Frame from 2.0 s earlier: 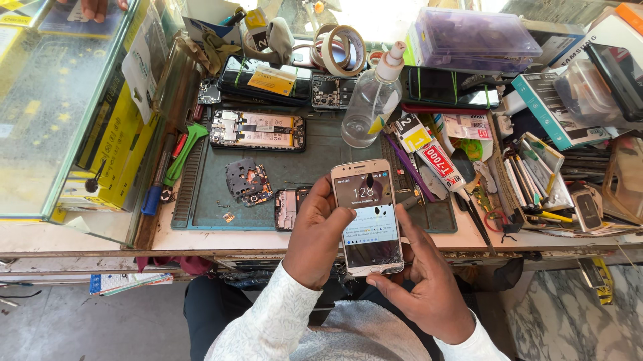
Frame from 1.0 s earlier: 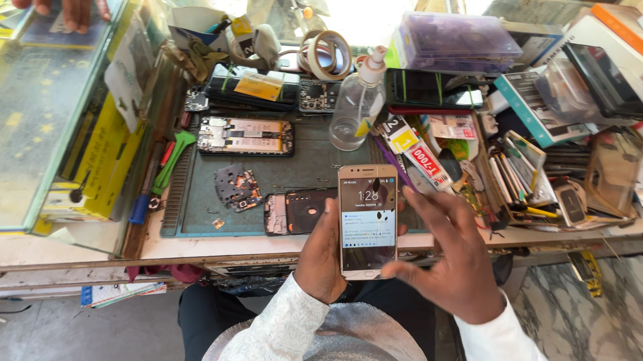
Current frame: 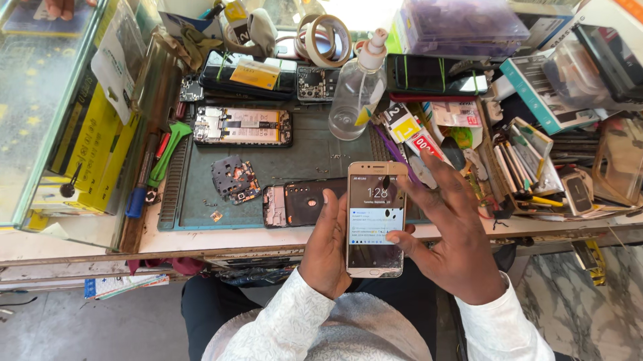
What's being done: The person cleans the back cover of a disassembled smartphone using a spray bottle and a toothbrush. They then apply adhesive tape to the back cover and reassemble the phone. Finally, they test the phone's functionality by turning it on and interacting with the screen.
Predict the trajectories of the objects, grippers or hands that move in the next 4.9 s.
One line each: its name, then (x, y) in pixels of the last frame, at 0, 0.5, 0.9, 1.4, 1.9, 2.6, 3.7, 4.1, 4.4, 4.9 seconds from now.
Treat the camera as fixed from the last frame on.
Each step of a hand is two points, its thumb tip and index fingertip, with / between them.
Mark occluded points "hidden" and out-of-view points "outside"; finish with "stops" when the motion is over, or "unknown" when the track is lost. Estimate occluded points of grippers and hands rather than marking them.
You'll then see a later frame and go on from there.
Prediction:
gold smartphone with cracked screen: (375, 220) (368, 213) (367, 209) (365, 209) (365, 207) (369, 210) (371, 215) stops
left hand: (323, 193)/(381, 186) (313, 191)/(370, 178) (322, 191)/(382, 183) (315, 190)/(372, 176) (317, 192)/(373, 179) (328, 194)/(380, 184) (327, 195)/(378, 187) (320, 192)/(378, 179) (316, 191)/(375, 176) (324, 192)/(381, 184)
right hand: (390, 237)/(402, 182) (381, 266)/(393, 200) (380, 261)/(409, 180) (385, 265)/(411, 184) (378, 260)/(406, 191) (384, 263)/(407, 195) (401, 255)/(385, 240) (416, 248)/(401, 225) (417, 255)/(404, 247) (421, 243)/(410, 228)

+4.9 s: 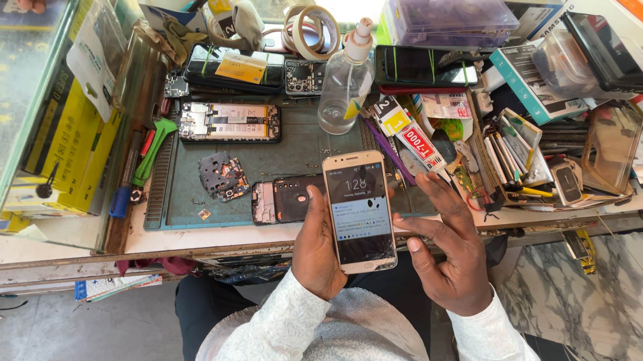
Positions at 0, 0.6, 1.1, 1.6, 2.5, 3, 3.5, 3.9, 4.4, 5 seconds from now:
gold smartphone with cracked screen: (360, 213) (365, 218) (369, 224) (371, 221) (372, 220) (373, 219) (363, 209) (353, 203) (362, 215) (379, 198)
left hand: (310, 188)/(369, 179) (323, 191)/(376, 186) (327, 194)/(380, 193) (331, 193)/(379, 189) (331, 193)/(377, 189) (350, 200)/(375, 190) (320, 186)/(364, 175) (295, 189)/(357, 173) (313, 198)/(371, 184) (375, 184)/(345, 146)
right hand: (409, 237)/(398, 222) (402, 230)/(404, 209) (402, 241)/(405, 222) (405, 236)/(408, 220) (407, 237)/(411, 220) (408, 234)/(410, 215) (403, 228)/(403, 211) (394, 230)/(394, 205) (389, 242)/(396, 204) (408, 242)/(399, 200)

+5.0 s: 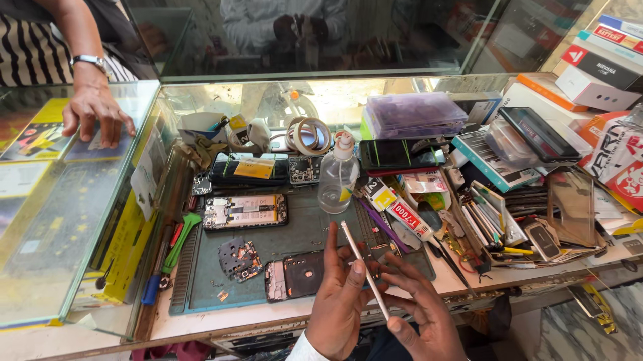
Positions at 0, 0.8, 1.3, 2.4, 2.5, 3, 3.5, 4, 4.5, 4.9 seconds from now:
gold smartphone with cracked screen: (365, 272) (355, 285) (345, 292) (354, 290) (356, 292) (363, 296) (367, 298) (372, 297) (374, 295) (371, 291)
left hand: (358, 259)/(335, 228) (327, 271)/(365, 255) (304, 271)/(354, 254) (337, 276)/(353, 268) (341, 277)/(356, 271) (341, 283)/(357, 277) (345, 284)/(360, 278) (351, 294)/(361, 275) (355, 314)/(362, 269) (351, 317)/(352, 260)
right hand: (393, 311)/(386, 273) (371, 344)/(375, 285) (375, 326)/(381, 281) (383, 312)/(373, 291) (386, 313)/(374, 295) (403, 311)/(384, 295) (407, 317)/(391, 298) (409, 316)/(393, 298) (413, 313)/(397, 296) (403, 322)/(394, 291)

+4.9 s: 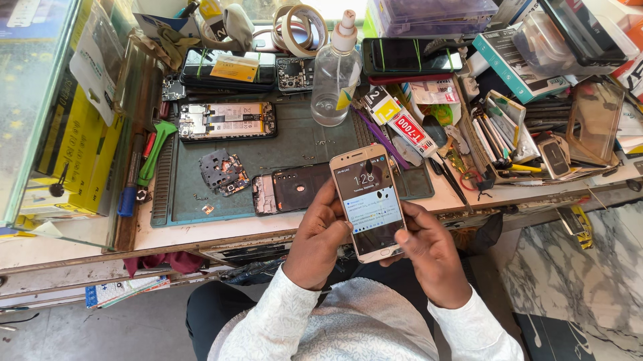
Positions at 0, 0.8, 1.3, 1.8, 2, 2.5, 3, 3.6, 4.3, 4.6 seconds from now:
gold smartphone with cracked screen: (369, 204) (384, 225) (384, 226) (365, 228) (367, 232) (370, 233) (370, 232) (336, 224) (336, 213) (335, 212)
left hand: (347, 229)/(349, 171) (352, 229)/(362, 189) (359, 232)/(369, 189) (361, 227)/(354, 182) (363, 229)/(359, 184) (386, 251)/(361, 178) (386, 242)/(361, 176) (325, 206)/(323, 171) (320, 200)/(317, 169) (317, 199)/(316, 169)
right hand: (401, 233)/(391, 204) (410, 220)/(388, 214) (409, 224)/(384, 217) (403, 232)/(371, 231) (403, 233)/(375, 236) (401, 238)/(382, 243) (402, 235)/(380, 241) (425, 201)/(385, 201) (434, 206)/(376, 205) (439, 212)/(380, 206)

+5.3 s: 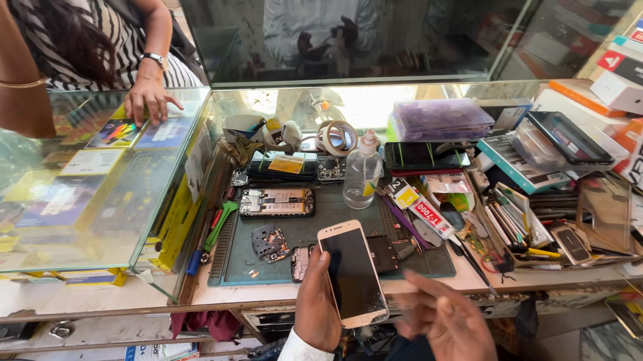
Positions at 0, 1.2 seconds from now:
gold smartphone with cracked screen: (353, 273) (376, 278)
left hand: (322, 256)/(332, 236) (353, 277)/(365, 251)
right hand: (451, 301)/(419, 285) (388, 303)/(381, 286)

